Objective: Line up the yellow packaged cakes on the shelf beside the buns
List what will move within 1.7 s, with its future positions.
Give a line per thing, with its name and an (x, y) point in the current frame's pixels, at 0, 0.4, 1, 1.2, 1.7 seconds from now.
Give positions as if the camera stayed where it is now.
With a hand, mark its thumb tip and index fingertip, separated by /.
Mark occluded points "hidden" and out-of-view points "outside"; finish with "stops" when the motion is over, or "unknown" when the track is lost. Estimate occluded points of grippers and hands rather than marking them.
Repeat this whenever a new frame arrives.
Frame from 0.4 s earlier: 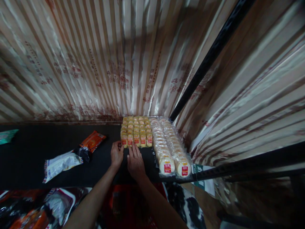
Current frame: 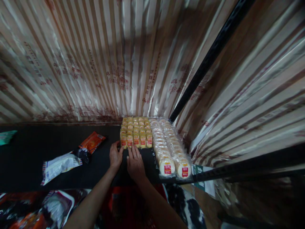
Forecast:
left hand: (122, 145)/(120, 142) (125, 144)/(119, 138) (126, 143)/(119, 137) (125, 143)/(118, 137) (123, 177)/(123, 167)

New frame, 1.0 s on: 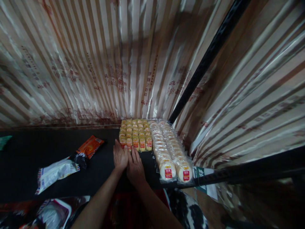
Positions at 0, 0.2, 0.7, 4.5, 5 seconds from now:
left hand: (125, 147)/(117, 140) (124, 146)/(116, 140) (122, 183)/(122, 171) unknown
right hand: (129, 162)/(128, 149) (129, 162)/(128, 150) (128, 165)/(124, 155) (141, 216)/(137, 203) (137, 213)/(136, 201)

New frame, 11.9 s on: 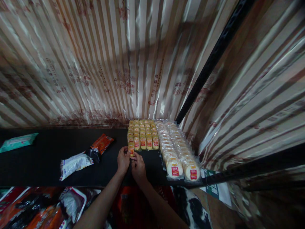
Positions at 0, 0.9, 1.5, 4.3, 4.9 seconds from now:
left hand: (129, 151)/(128, 149) (129, 151)/(129, 149) (129, 152)/(127, 150) (141, 192)/(144, 195) unknown

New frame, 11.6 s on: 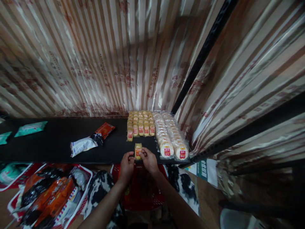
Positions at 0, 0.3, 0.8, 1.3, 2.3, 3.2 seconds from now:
yellow packaged cake: (138, 151) (139, 144) (137, 137) stops
left hand: (133, 157)/(134, 153) (130, 153)/(133, 147) (130, 148)/(131, 141) (129, 149)/(131, 141) (128, 144)/(129, 136) (138, 170)/(142, 171)
right hand: (140, 152)/(139, 150) (141, 145)/(140, 143) (139, 138)/(139, 136) (138, 136)/(137, 134) (139, 139)/(139, 134) (141, 165)/(137, 163)

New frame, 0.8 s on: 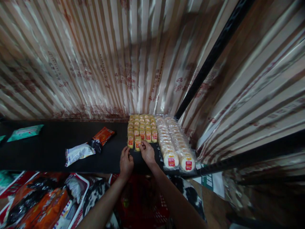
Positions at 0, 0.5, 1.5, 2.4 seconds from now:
left hand: (130, 156)/(131, 148) (129, 157)/(131, 149) (128, 152)/(129, 143) (139, 182)/(143, 183)
right hand: (140, 145)/(140, 143) (139, 143)/(138, 141) (140, 146)/(141, 140) (142, 178)/(137, 174)

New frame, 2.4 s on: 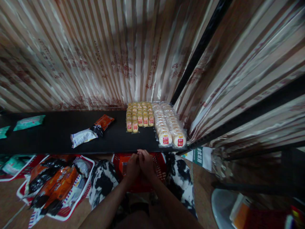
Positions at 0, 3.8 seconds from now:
right hand: (141, 154)/(137, 152) (141, 166)/(140, 165)

